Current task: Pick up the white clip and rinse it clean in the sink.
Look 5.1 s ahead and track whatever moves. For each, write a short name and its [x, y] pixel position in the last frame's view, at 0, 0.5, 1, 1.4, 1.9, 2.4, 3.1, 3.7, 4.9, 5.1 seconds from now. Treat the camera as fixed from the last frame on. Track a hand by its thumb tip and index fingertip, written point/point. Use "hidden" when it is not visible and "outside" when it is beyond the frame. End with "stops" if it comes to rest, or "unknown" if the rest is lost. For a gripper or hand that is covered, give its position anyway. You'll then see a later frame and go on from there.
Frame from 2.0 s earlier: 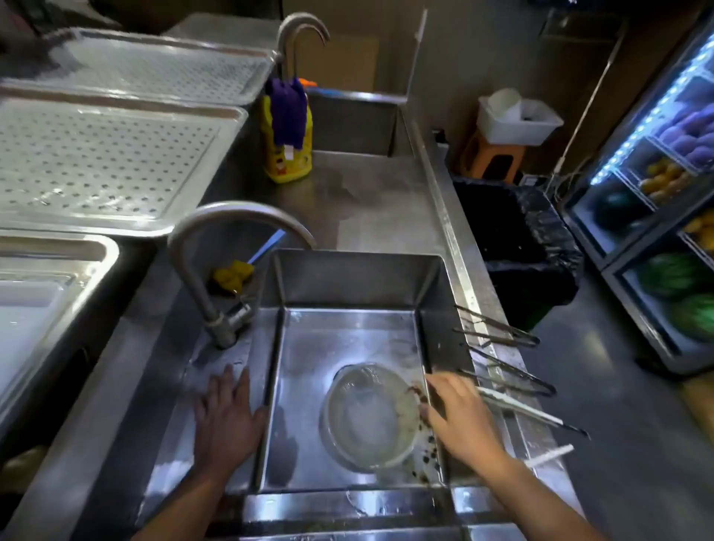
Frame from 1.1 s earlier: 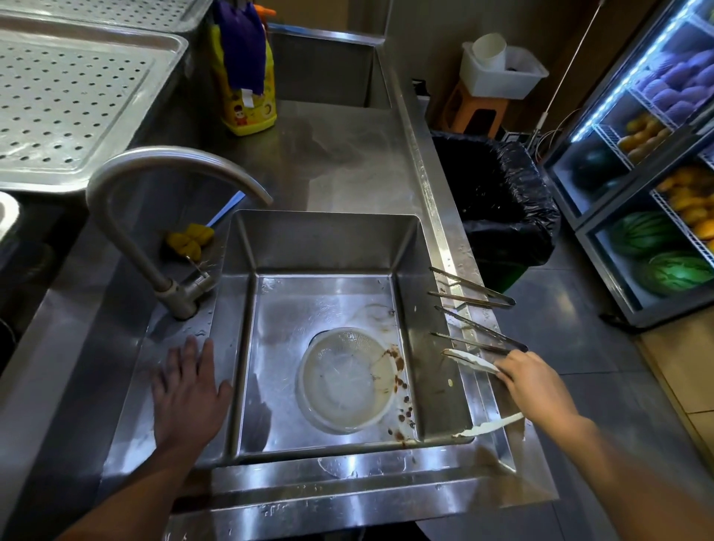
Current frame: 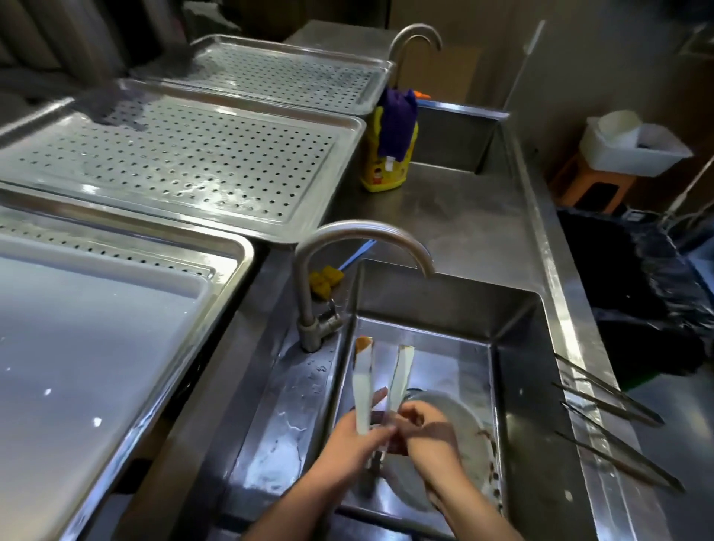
white plastic tongs: [377, 404] [307, 394] [291, 394] [294, 397] [293, 399] [298, 398] [352, 392] [371, 375] [384, 336] [379, 348]
left hand: [402, 430]/[393, 395] [322, 415]/[323, 390] [311, 413]/[311, 384] [310, 417]/[310, 383] [310, 417]/[310, 384] [312, 419]/[317, 387] [356, 429]/[360, 405] [376, 405]/[373, 405] [390, 368]/[404, 330] [386, 378]/[392, 344]
right hand: [390, 421]/[393, 426] [341, 302]/[342, 306] [331, 298]/[327, 299] [336, 300]/[331, 301] [338, 301]/[335, 308] [338, 304]/[335, 302] [371, 346]/[372, 349] [398, 333]/[391, 331] [390, 348]/[384, 334] [397, 319]/[395, 306]

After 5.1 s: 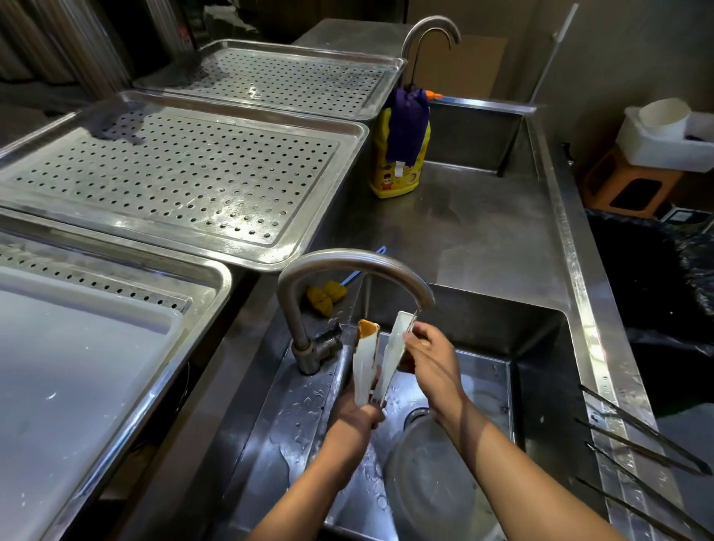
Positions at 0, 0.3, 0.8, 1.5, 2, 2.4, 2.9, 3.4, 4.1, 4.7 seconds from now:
white plastic tongs: [373, 385] [377, 402] [360, 411] [359, 401] [382, 390] [380, 389] [394, 388] [386, 395] [370, 399] [383, 363]
left hand: [382, 417]/[390, 376] [380, 435]/[390, 397] [361, 443]/[370, 415] [363, 441]/[381, 405] [407, 414]/[394, 402] [393, 390]/[397, 398] [383, 374]/[404, 390] [378, 383]/[394, 401] [362, 378]/[382, 390] [368, 345]/[389, 360]
right hand: [398, 346]/[397, 331] [402, 336]/[398, 344] [391, 345]/[380, 349] [397, 340]/[383, 335] [409, 315]/[393, 327] [394, 307]/[385, 326] [421, 306]/[399, 314] [413, 306]/[391, 323] [391, 325]/[380, 327] [423, 282]/[399, 323]

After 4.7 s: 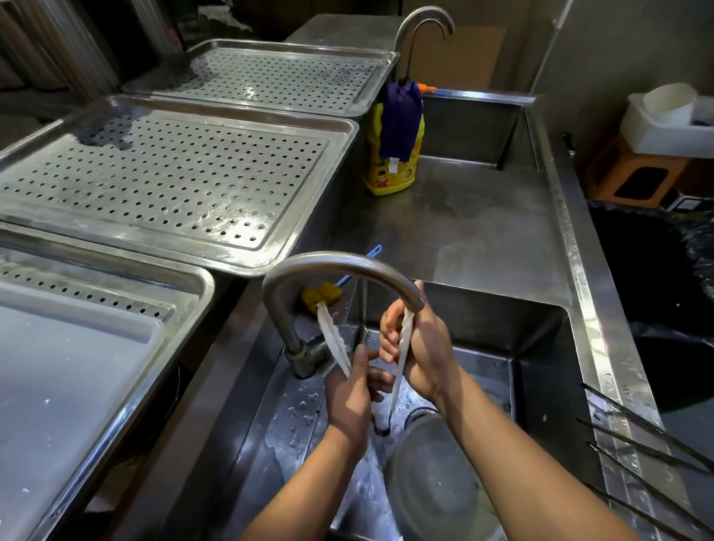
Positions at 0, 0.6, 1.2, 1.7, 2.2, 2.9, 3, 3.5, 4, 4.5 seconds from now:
white plastic tongs: [375, 366] [375, 369] [405, 400] [378, 400] [364, 399] [362, 395] [362, 393] [364, 389] [379, 408] [382, 400]
left hand: [360, 347]/[382, 362] [353, 346]/[375, 362] [384, 386]/[393, 387] [373, 393]/[389, 399] [341, 366]/[387, 388] [365, 423]/[378, 387] [363, 419]/[380, 391] [370, 402]/[385, 399] [383, 392]/[371, 392] [403, 430]/[405, 397]
right hand: [414, 282]/[389, 325] [430, 305]/[399, 306] [422, 352]/[416, 355] [395, 348]/[389, 353] [408, 327]/[414, 352] [395, 350]/[398, 324] [403, 341]/[399, 322] [377, 358]/[390, 319] [408, 326]/[401, 335] [399, 330]/[384, 335]

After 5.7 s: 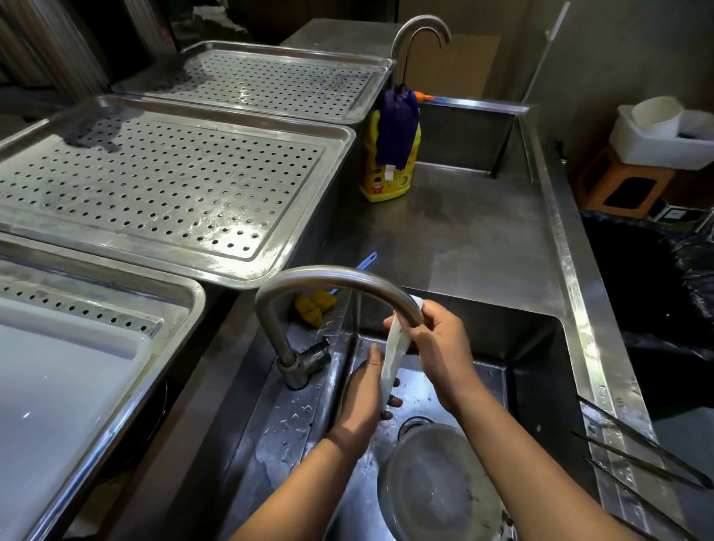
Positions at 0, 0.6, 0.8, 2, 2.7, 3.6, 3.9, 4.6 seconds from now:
white plastic tongs: [393, 363] [394, 363] [395, 372] [410, 384] [372, 347] [372, 339] [373, 324] [379, 339]
left hand: [378, 340]/[402, 361] [385, 353]/[408, 359] [402, 362]/[408, 377] [391, 330]/[407, 344] [366, 311]/[377, 302] [350, 306]/[352, 289] [360, 308]/[368, 301] [371, 328]/[375, 318]
right hand: [398, 315]/[391, 314] [402, 326]/[391, 337] [425, 349]/[433, 348] [407, 387]/[402, 385] [382, 328]/[373, 367] [406, 335]/[384, 357] [399, 328]/[379, 340] [399, 355]/[386, 348]

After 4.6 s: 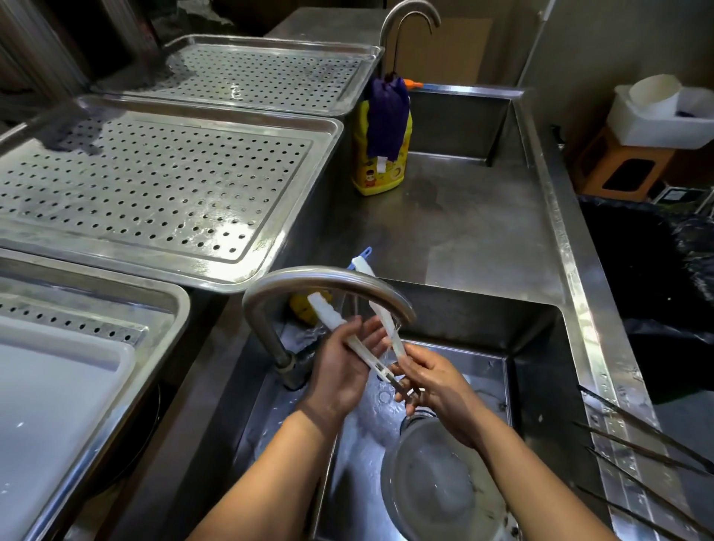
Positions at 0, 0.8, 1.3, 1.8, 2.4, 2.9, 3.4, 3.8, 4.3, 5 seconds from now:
white plastic tongs: [374, 337] [391, 379] [427, 401] [420, 399] [383, 369] [391, 367] [415, 391] [431, 411] [394, 384] [386, 354]
left hand: [365, 326]/[369, 316] [363, 340]/[374, 345] [392, 344]/[405, 358] [375, 345]/[401, 353] [391, 346]/[396, 330] [354, 320]/[362, 327] [382, 326]/[389, 347] [391, 362]/[401, 367] [353, 365]/[359, 347] [308, 447]/[307, 410]
right hand: [394, 353]/[381, 346] [409, 389]/[394, 393] [440, 422]/[427, 433] [424, 414]/[419, 428] [366, 405]/[389, 385] [380, 385]/[389, 371] [400, 408]/[404, 384] [413, 432]/[421, 417] [377, 389]/[378, 388] [370, 347]/[363, 352]

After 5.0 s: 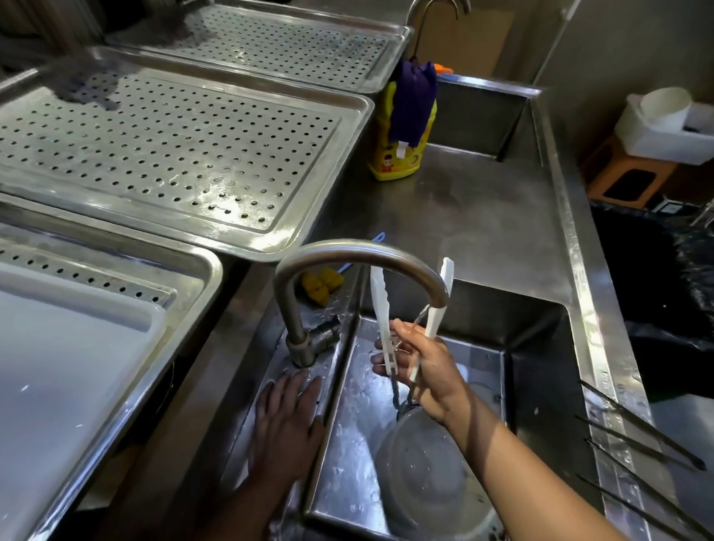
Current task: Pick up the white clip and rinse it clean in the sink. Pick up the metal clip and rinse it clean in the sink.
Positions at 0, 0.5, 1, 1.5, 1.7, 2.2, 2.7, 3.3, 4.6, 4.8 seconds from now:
white plastic tongs: [407, 337] [457, 464] [442, 476] [451, 497] stops
metal tongs: [645, 492] [645, 492] [645, 492] [645, 492] [645, 492] [638, 500] [626, 491] [497, 441] [399, 425] [389, 430]
left hand: [316, 424]/[316, 388] [313, 426]/[315, 386] [313, 421]/[313, 382] [314, 422]/[312, 382] [317, 422]/[313, 384] [318, 424]/[313, 385] [320, 424]/[312, 384] [318, 427]/[313, 387] [396, 428]/[404, 452] [387, 419]/[399, 454]
right hand: [392, 329]/[382, 334] [449, 446]/[444, 468] [423, 485]/[463, 485] [453, 485]/[459, 472] [508, 485]/[508, 471] [625, 519]/[665, 478] [625, 514]/[647, 495] [480, 466]/[496, 448] [409, 378]/[408, 391] [399, 376]/[397, 388]

